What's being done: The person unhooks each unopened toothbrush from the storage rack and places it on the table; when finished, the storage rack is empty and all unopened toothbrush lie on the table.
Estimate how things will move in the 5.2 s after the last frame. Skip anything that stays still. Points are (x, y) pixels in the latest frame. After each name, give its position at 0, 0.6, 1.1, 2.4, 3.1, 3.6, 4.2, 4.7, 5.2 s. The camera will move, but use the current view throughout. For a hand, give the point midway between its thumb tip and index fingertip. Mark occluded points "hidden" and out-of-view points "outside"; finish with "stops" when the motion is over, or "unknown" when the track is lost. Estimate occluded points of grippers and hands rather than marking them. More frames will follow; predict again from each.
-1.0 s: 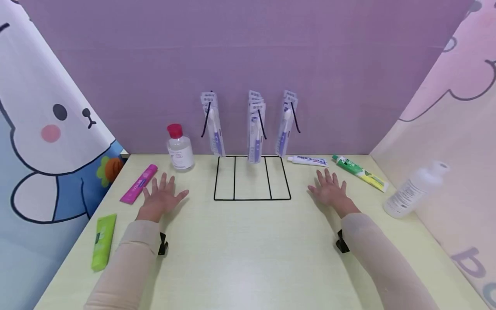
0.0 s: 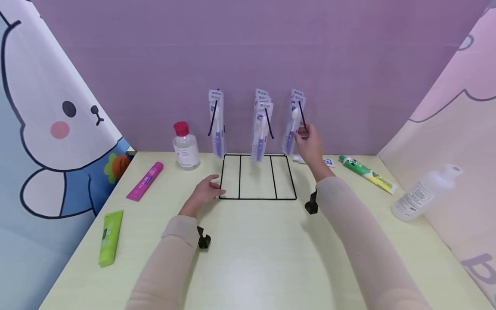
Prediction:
packaged purple toothbrush: (293, 126) (295, 129) (310, 143) (311, 196) stops
packaged purple toothbrush: hidden (291, 121) (291, 121) (291, 121) (291, 121) (291, 121) (309, 123) (325, 165) (324, 191)
right hand: (296, 128) (300, 126) (314, 138) (313, 185) (300, 134) (295, 119) (313, 117) (330, 150) (327, 176)

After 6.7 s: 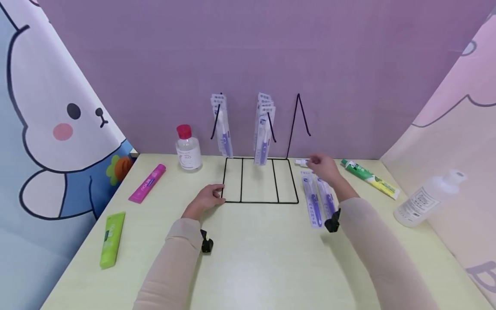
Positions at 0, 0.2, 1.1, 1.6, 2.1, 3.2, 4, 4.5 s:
packaged purple toothbrush: (264, 136) (264, 136) (265, 137) (280, 150) (296, 202) (300, 248) stops
right hand: (307, 160) (286, 147) (268, 133) (284, 142) (297, 181) (299, 223) (273, 138) (266, 127)

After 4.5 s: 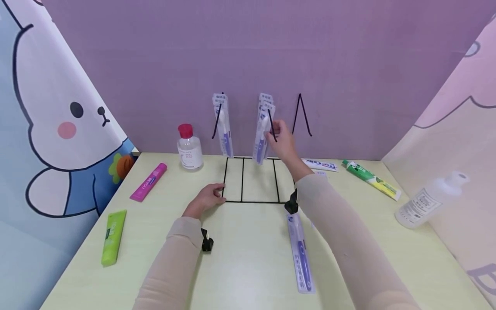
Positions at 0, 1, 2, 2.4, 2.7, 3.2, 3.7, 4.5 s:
packaged purple toothbrush: (264, 135) (275, 153) (277, 242) (278, 247) stops
packaged purple toothbrush: hidden (264, 129) (264, 129) (264, 129) (264, 129) (264, 129) (264, 129) (272, 144)
right hand: (267, 127) (282, 136) (277, 213) (278, 219) (279, 215) (271, 155) (268, 118) (276, 132)

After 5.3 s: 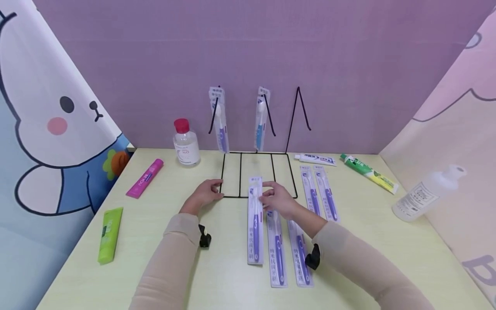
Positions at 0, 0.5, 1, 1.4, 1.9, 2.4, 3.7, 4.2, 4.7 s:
packaged purple toothbrush: (255, 220) (257, 240) (257, 242) stops
packaged blue toothbrush: (261, 119) (261, 119) (261, 119) (261, 119) (261, 119) (261, 120) (248, 204) (236, 234) (237, 241)
right hand: (259, 192) (259, 210) (259, 212) (261, 199) (269, 127) (263, 112) (254, 178) (239, 205) (240, 212)

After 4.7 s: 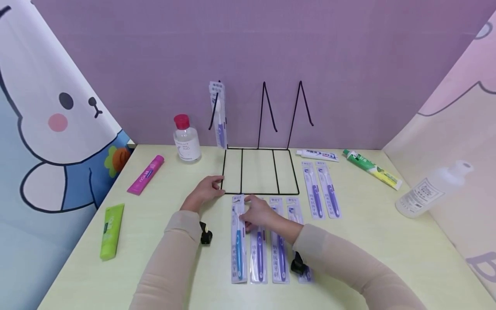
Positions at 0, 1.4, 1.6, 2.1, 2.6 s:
left hand: (222, 184) (222, 183) (221, 173) (212, 117) (214, 116)
right hand: (241, 209) (289, 184) stops

